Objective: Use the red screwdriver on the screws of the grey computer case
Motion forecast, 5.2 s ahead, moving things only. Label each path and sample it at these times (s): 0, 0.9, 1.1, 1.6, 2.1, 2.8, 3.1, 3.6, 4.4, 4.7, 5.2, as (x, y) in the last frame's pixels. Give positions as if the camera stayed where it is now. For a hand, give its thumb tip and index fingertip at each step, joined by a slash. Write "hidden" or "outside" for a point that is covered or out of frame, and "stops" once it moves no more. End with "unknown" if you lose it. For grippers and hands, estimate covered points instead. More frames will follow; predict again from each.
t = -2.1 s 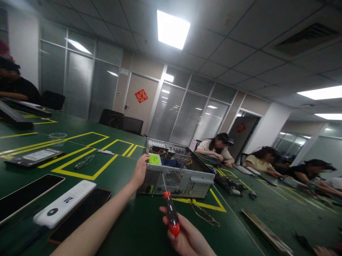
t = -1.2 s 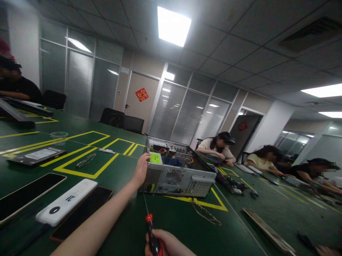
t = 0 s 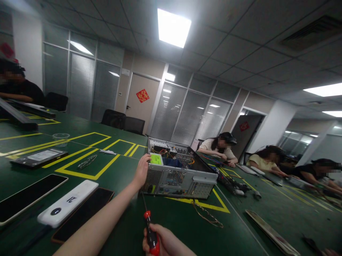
red and black screwdriver: (149, 226) (146, 223) (145, 225) (145, 225) (138, 225) (143, 225) (141, 223) (140, 227) (139, 225) (141, 224) (140, 227)
right hand: (147, 221)/(144, 234) (142, 234)/(139, 235) (142, 226)/(136, 233) (139, 229)/(139, 236) (138, 237)/(131, 228) (142, 220)/(133, 231) (142, 236)/(134, 230) (138, 234)/(132, 235) (141, 228)/(135, 226) (143, 229)/(135, 225) (138, 240)/(133, 231)

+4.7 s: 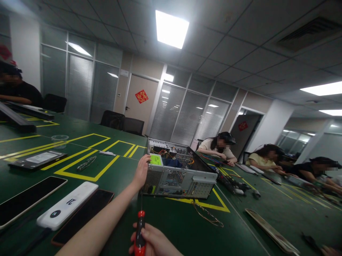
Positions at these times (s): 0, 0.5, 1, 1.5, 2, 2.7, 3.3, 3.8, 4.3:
red and black screwdriver: (141, 225) (140, 228) (141, 228) (141, 227) (145, 228) (168, 223) (169, 223) (161, 226) (150, 228)
left hand: (145, 163)/(151, 162) (146, 163)/(151, 162) (146, 163)/(151, 161) (145, 163)/(151, 161) (146, 163)/(151, 162) (169, 166)/(169, 174) (167, 177)/(165, 181) (157, 159)/(160, 160) (150, 159)/(154, 165)
right hand: (144, 230)/(135, 227) (138, 241)/(134, 232) (141, 239)/(134, 230) (142, 236)/(134, 228) (146, 236)/(138, 231) (162, 230)/(161, 229) (163, 227)/(161, 231) (159, 231)/(155, 239) (144, 220)/(144, 235)

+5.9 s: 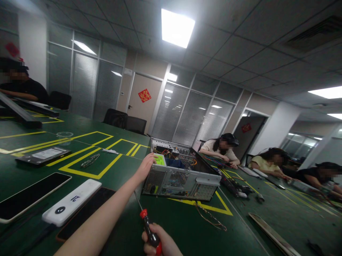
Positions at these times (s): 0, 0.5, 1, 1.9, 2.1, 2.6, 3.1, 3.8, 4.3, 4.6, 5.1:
red and black screwdriver: (147, 223) (151, 229) (153, 226) (150, 227) (147, 226) (154, 223) (154, 224) (151, 224) (154, 224) stops
right hand: (145, 221)/(147, 239) (149, 227)/(147, 230) (150, 224)/(149, 227) (144, 219)/(148, 232) (144, 218)/(141, 232) (150, 216)/(150, 230) (148, 218)/(149, 232) (155, 217)/(143, 226) (157, 217)/(150, 228) (156, 216)/(151, 227) (156, 211)/(151, 221)

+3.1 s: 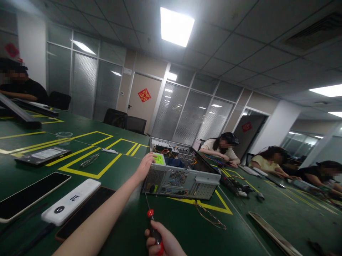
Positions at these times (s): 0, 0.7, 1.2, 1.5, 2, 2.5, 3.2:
right hand: (148, 218)/(148, 232) (154, 216)/(142, 225) (157, 216)/(149, 227) (155, 215)/(151, 226) (155, 211)/(151, 220) (152, 216)/(143, 223) (150, 210)/(151, 222)

